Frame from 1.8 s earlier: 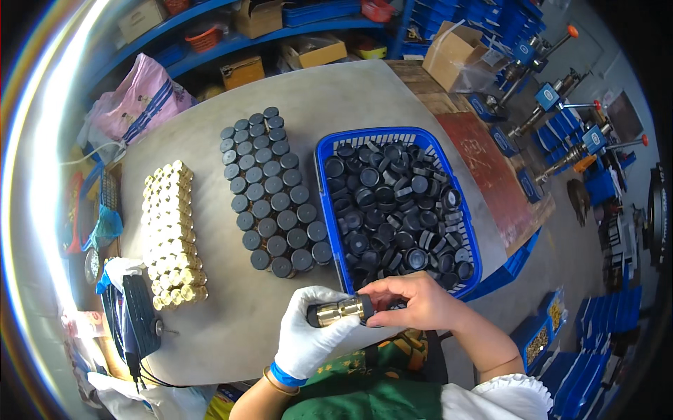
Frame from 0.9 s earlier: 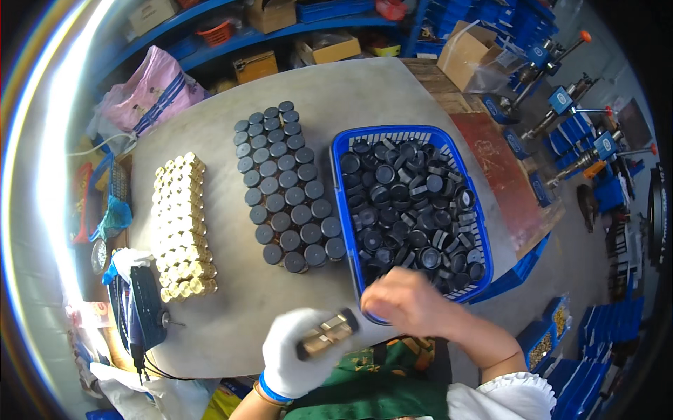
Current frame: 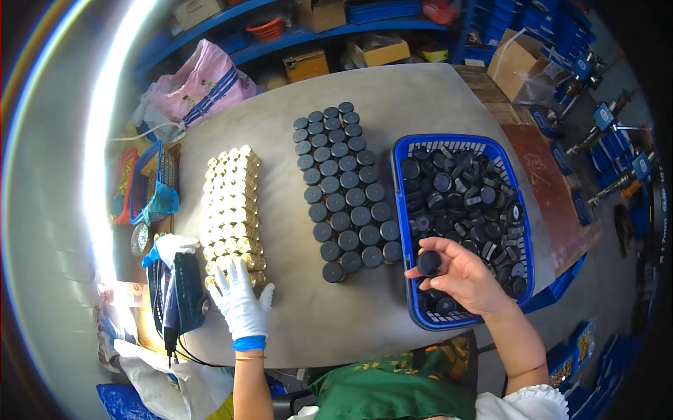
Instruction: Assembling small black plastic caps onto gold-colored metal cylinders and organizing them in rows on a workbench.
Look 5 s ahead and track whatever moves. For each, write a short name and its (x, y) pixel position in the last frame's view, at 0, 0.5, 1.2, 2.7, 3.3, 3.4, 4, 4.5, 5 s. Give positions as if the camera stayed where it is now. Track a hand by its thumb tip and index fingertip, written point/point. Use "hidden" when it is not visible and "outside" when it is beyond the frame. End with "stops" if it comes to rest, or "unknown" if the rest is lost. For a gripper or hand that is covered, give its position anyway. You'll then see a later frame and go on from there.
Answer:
gold metal cylinder: (221, 283) (366, 312) (399, 327) (400, 308) (344, 235) (287, 179) (286, 136) (292, 135) (292, 135)
black plastic cap: (429, 262) (397, 313) (423, 328) (369, 306) (312, 255) (268, 195) hidden hidden hidden
black plastic cap: hidden hidden hidden (427, 312) (366, 224) (304, 171) (286, 132) stops
black plastic cap: hidden hidden hidden hidden hidden hidden hidden (434, 209) (404, 300)
left hand: (265, 290)/(237, 260) (354, 305)/(348, 295) (411, 336)/(403, 313) (410, 314)/(389, 298) (344, 249)/(328, 223) (299, 192)/(281, 173) (285, 149)/(277, 131) (269, 280)/(246, 245) (339, 288)/(343, 285)
right hand: (433, 278)/(420, 245) (398, 331)/(390, 295) (421, 331)/(418, 328) (428, 324)/(426, 299) (419, 236)/(426, 234) (433, 216)/(436, 203) (433, 219)/(436, 196) (437, 218)/(444, 205) (415, 300)/(399, 283)

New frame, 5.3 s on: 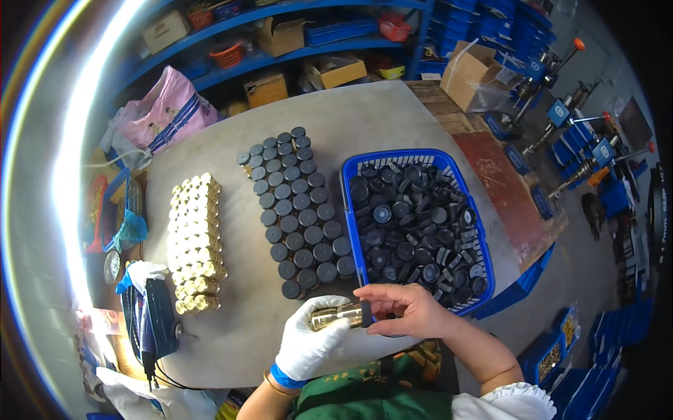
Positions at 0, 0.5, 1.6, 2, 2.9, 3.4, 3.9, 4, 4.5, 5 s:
gold metal cylinder: (336, 317) (339, 319) (349, 321) (354, 326) (370, 329) (360, 319) (354, 317) (352, 319) (350, 321) (252, 234)
black plastic cap: (365, 313) (368, 316) (380, 323) (386, 328) (389, 323) (331, 318) (328, 321) (325, 323) (323, 321) (233, 254)
black plastic cap: hidden hidden hidden hidden (425, 273) (386, 316) (379, 316) (378, 318) (377, 319) (270, 223)
left hand: (346, 320)/(341, 303) (353, 320)/(348, 309) (364, 325)/(358, 313) (366, 328)/(361, 318) (384, 341)/(374, 312) (368, 324)/(348, 305) (367, 326)/(344, 306) (364, 325)/(342, 305) (363, 326)/(344, 304) (265, 246)/(237, 219)
right hand: (370, 324)/(353, 300) (373, 334)/(364, 304) (386, 341)/(375, 312) (389, 345)/(377, 317) (423, 288)/(429, 275) (395, 331)/(385, 301) (388, 335)/(379, 302) (386, 337)/(375, 305) (372, 334)/(380, 308) (370, 235)/(379, 225)

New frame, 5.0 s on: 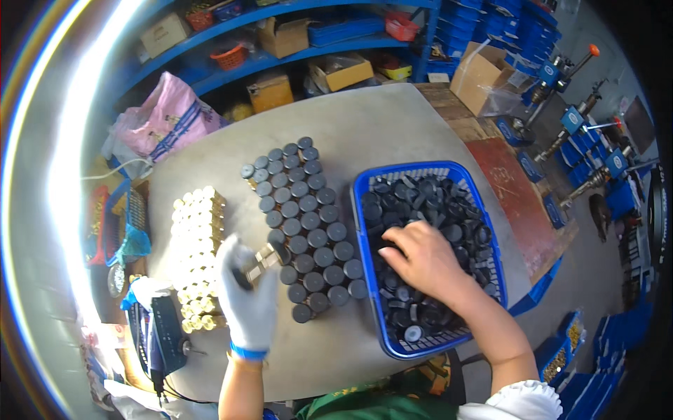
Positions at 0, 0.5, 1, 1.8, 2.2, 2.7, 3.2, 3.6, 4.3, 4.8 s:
gold metal cylinder: (261, 266) (247, 191) stops
gold metal cylinder: hidden hidden hidden (363, 315) (357, 322) (367, 329) (373, 334) (388, 341) (373, 324) (368, 327)
black plastic cap: (280, 252) (247, 186) stops
black plastic cap: hidden hidden hidden hidden hidden (395, 323) (402, 334) (416, 334) (345, 325) (342, 331)
left hand: (274, 269)/(244, 242) (255, 197)/(235, 178) (239, 307)/(208, 271) (352, 311)/(358, 300) (343, 314)/(355, 308) (374, 325)/(372, 312) (389, 337)/(382, 324) (406, 349)/(395, 326) (380, 327)/(359, 309) (384, 334)/(360, 317)
right hand: (385, 258)/(393, 246) (392, 258)/(393, 233) (406, 260)/(403, 234) (402, 268)/(401, 251) (406, 267)/(407, 252) (400, 330)/(383, 310) (408, 344)/(399, 323) (408, 343)/(415, 325) (399, 332)/(391, 286) (399, 342)/(395, 309)

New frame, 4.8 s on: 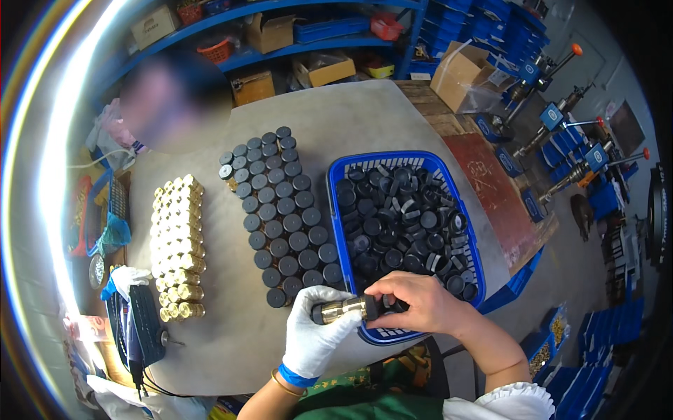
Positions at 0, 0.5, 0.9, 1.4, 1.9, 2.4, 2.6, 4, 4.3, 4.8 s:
gold metal cylinder: (343, 310) (341, 315) (339, 319) (336, 320) (217, 219) (231, 190) stops
gold metal cylinder: hidden hidden hidden hidden hidden hidden hidden (335, 332) (339, 331) (356, 338)
black plastic cap: (317, 314) (314, 318) (311, 321) (309, 319) (204, 215) hidden hidden hidden hidden hidden
black plastic cap: (370, 307) (369, 314) (367, 316) (366, 319) (231, 217) (228, 184) stops
black plastic cap: hidden hidden hidden hidden hidden (380, 230) (377, 223) (365, 328) (369, 331) (381, 331)
left hand: (359, 317)/(335, 300) (355, 320)/(333, 301) (352, 324)/(331, 300) (351, 327)/(330, 294) (232, 223)/(203, 198) (234, 210)/(210, 181) (211, 271)/(178, 236) (351, 335)/(343, 319) (353, 333)/(351, 324) (376, 353)/(358, 322)
right hand: (375, 325)/(370, 291) (373, 334)/(365, 303) (366, 336)/(362, 311) (358, 323)/(374, 306) (378, 240)/(381, 232) (380, 237)/(382, 223) (378, 234)/(381, 206) (369, 350)/(360, 317) (373, 345)/(365, 321) (382, 310)/(386, 302)

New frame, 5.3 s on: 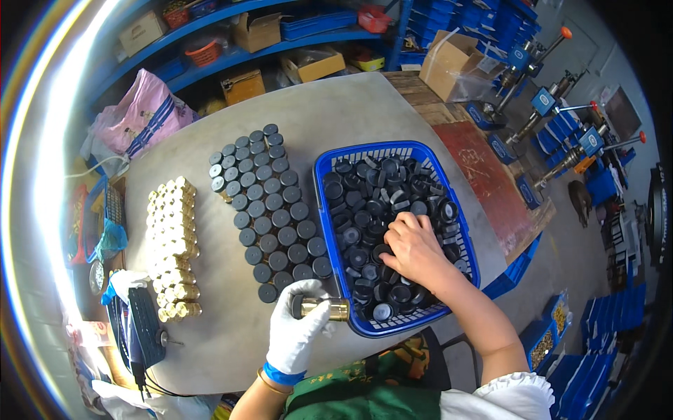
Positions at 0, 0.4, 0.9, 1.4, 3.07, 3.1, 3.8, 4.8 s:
gold metal cylinder: (324, 309) (334, 302) (332, 304) (328, 310) (223, 206) stops
gold metal cylinder: hidden hidden hidden hidden (183, 242) (182, 246) (315, 307) (341, 320)
black plastic cap: (383, 253) (354, 282) (357, 299) (352, 309) (219, 201) stops
black plastic cap: hidden hidden hidden hidden (345, 250) (345, 253) (344, 303) (367, 308)
left hand: (329, 308)/(315, 286) (331, 299)/(324, 293) (341, 309)/(323, 296) (333, 310)/(318, 297) (208, 263)/(192, 240) (210, 265)/(194, 245) (328, 305)/(321, 293) (360, 331)/(344, 303)
right hand: (383, 260)/(390, 243) (365, 288)/(353, 265) (362, 317)/(355, 285) (360, 324)/(346, 306) (353, 255)/(335, 239) (353, 261)/(333, 241) (352, 319)/(339, 284) (366, 269)/(375, 271)

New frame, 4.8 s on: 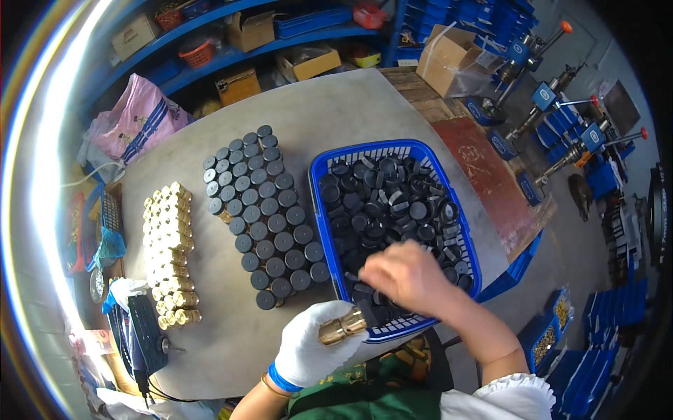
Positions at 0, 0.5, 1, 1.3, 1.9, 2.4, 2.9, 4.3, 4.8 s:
gold metal cylinder: (342, 327) (323, 308) (277, 296) (276, 326) (302, 351) (303, 344) (227, 278) (225, 223) (225, 223)
gold metal cylinder: hidden hidden hidden hidden hidden hidden hidden (285, 300) (319, 317)
black plastic cap: (368, 314) (296, 307) (255, 305) (254, 331) (278, 352) (281, 347) (211, 294) hidden hidden
black plastic cap: hidden (354, 323) (311, 341) (317, 340) (328, 349) (330, 342) (247, 263) (221, 218) (221, 218)
black plastic cap: hidden hidden hidden hidden hidden hidden hidden (327, 298) (350, 316)
left hand: (361, 337)/(344, 310) (333, 308)/(311, 290) (281, 293)/(271, 286) (272, 321)/(264, 314) (316, 354)/(294, 334) (326, 353)/(298, 328) (242, 285)/(211, 258) (270, 293)/(272, 286) (335, 322)/(325, 305)
right hand: (367, 274)/(376, 276) (360, 310)/(350, 289) (353, 349)/(343, 327) (325, 355)/(322, 328) (338, 363)/(323, 329) (333, 355)/(331, 322) (334, 257)/(343, 255) (336, 317)/(325, 282) (351, 335)/(342, 300)

